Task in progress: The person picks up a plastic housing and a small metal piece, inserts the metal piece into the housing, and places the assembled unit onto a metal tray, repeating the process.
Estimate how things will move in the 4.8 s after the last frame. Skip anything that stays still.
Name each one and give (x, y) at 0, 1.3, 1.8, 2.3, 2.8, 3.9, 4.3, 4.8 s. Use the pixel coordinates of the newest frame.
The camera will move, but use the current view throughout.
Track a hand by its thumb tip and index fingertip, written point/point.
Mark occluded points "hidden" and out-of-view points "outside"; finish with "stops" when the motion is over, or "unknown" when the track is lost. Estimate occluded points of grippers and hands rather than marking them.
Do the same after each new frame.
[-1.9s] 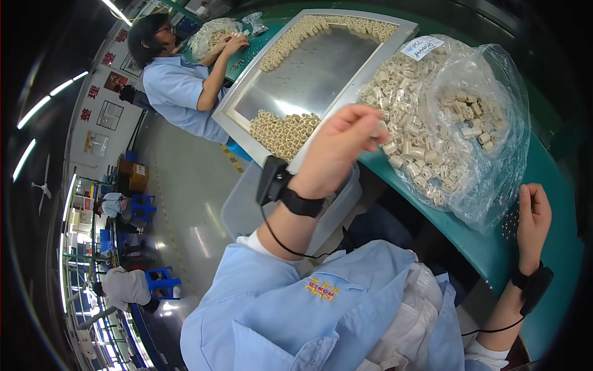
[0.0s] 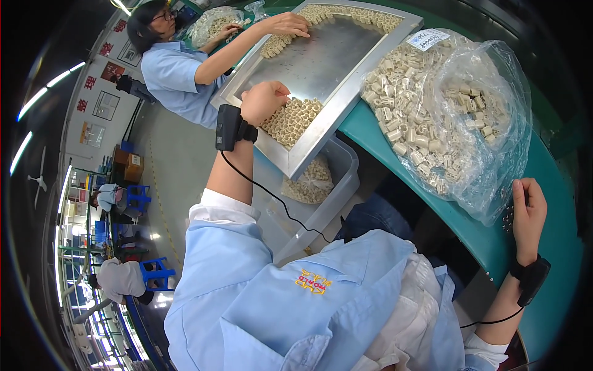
left hand: (288, 102)/(284, 97) (277, 88)/(282, 79) (432, 134)/(437, 121) (476, 125)/(479, 115) (507, 127)/(509, 124) (508, 177)/(519, 174) (510, 177)/(521, 173) (515, 180)/(520, 171)
right hand: (517, 183)/(517, 191) (517, 182)/(518, 192) (521, 179)/(521, 188) (533, 175)/(531, 185) (533, 173)/(532, 181) (514, 207)/(518, 205) (523, 197)/(521, 194) (523, 194)/(521, 189)

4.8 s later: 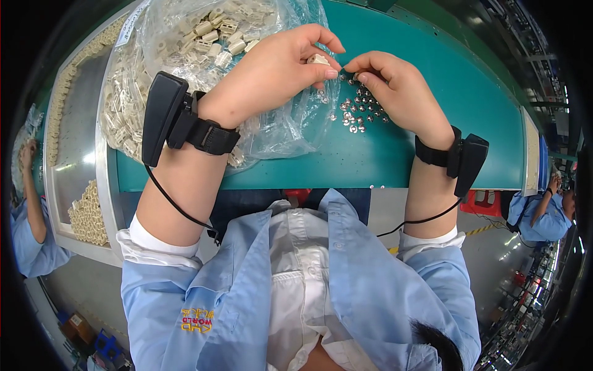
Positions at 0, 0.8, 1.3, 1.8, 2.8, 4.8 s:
cream plastic housing: (320, 61) (318, 64) (309, 55) (323, 58) (338, 55) (314, 26)
small round metal piece: (356, 77) (349, 81) (355, 76) (373, 71) hidden hidden
left hand: (333, 69)/(337, 53) (335, 74)/(329, 62) (322, 62)/(321, 55) (329, 66)/(333, 59) (334, 42)/(335, 49) (310, 17)/(317, 23)
right hand: (360, 73)/(354, 70) (357, 84)/(357, 79) (360, 77)/(353, 70) (379, 70)/(368, 63) (354, 62)/(349, 51) (354, 44)/(354, 48)

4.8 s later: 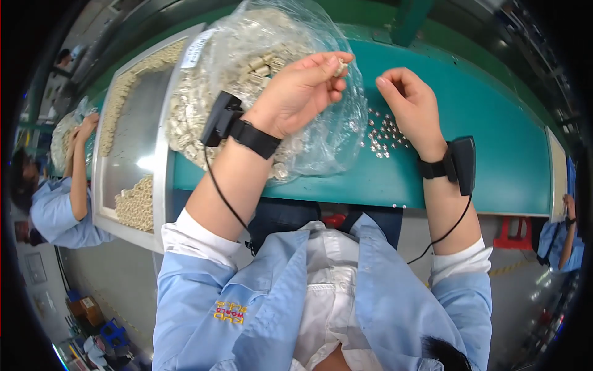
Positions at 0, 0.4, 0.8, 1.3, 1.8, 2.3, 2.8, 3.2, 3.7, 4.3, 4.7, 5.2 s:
cream plastic housing: hidden hidden hidden hidden hidden hidden hidden hidden (267, 75) (337, 79) (353, 95) (352, 98)
left hand: (336, 61)/(343, 65) (242, 127)/(241, 107) (128, 173)/(125, 170) (131, 183)/(132, 182) (271, 97)/(272, 90) (284, 83)/(280, 76) (264, 94)/(264, 78) (256, 93)/(260, 77) (255, 61)/(280, 65) (341, 69)/(336, 68) (362, 103)/(354, 92) (360, 98)/(362, 94)
right hand: (377, 81)/(377, 84) (382, 90)/(382, 92) (377, 94)/(378, 95) (381, 92)/(381, 94) (382, 83)/(383, 84) (381, 81)/(383, 83) (378, 84)/(381, 86) (374, 87)/(378, 89) (373, 89)/(377, 92) (388, 105)/(389, 103) (381, 130)/(381, 122) (389, 116)/(388, 114)

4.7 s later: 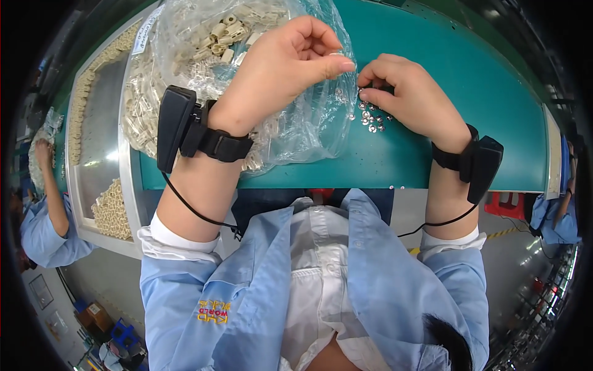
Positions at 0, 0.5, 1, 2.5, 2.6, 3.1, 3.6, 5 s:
cream plastic housing: (335, 55) (334, 57) (334, 60) (350, 74) (351, 73) (350, 76) (346, 71) (346, 66)
small round metal piece: hidden (370, 80) (370, 79) (355, 70) (356, 70) hidden hidden hidden
left hand: (347, 63)/(337, 51) (345, 58)/(346, 52) (346, 72)/(344, 57) (351, 71)/(361, 68) (349, 70)/(361, 68) (348, 69)/(358, 70) (346, 60)/(349, 65) (338, 57)/(358, 47)
right hand: (369, 93)/(368, 84) (378, 78)/(377, 75) (377, 76)/(373, 75) (360, 74)/(357, 51) (361, 72)/(358, 54) (358, 78)/(358, 75) (353, 75)/(356, 74) (362, 70)/(365, 61)

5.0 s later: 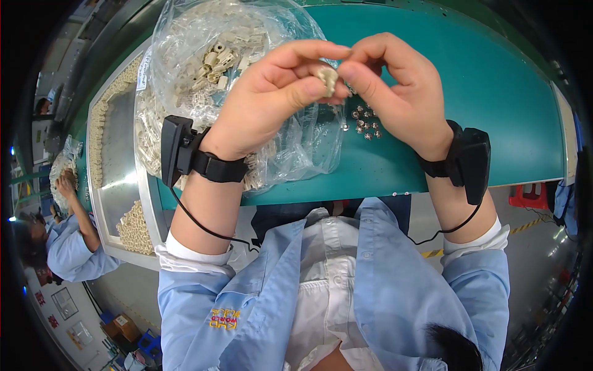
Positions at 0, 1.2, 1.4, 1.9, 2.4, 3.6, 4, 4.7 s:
left hand: (316, 73)/(338, 57) (136, 194)/(133, 195) (130, 195)/(129, 196) (246, 88)/(240, 78) (231, 61)/(227, 51) (334, 71)/(327, 56) (325, 68)/(326, 59) (335, 68)/(336, 63)
right hand: (344, 81)/(346, 70) (352, 68)/(360, 67) (350, 70)/(358, 69) (350, 54)/(355, 55) (346, 54)/(353, 56) (347, 57)/(354, 58) (362, 79)/(363, 73) (364, 90)/(365, 83)

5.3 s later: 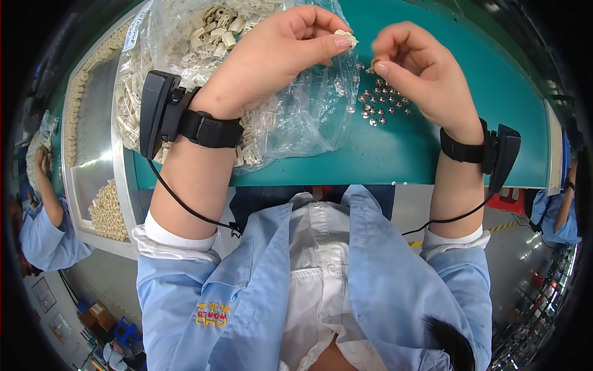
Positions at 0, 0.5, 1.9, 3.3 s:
cream plastic housing: (346, 40) (353, 43) (360, 40) hidden
small round metal piece: (372, 66) (382, 53) hidden hidden
left hand: (346, 42)/(348, 38) (349, 48)/(356, 39) (353, 43)/(365, 24) (95, 180)/(92, 179)
right hand: (380, 68)/(379, 62) (386, 52)/(379, 42) (391, 46)/(373, 41) unknown

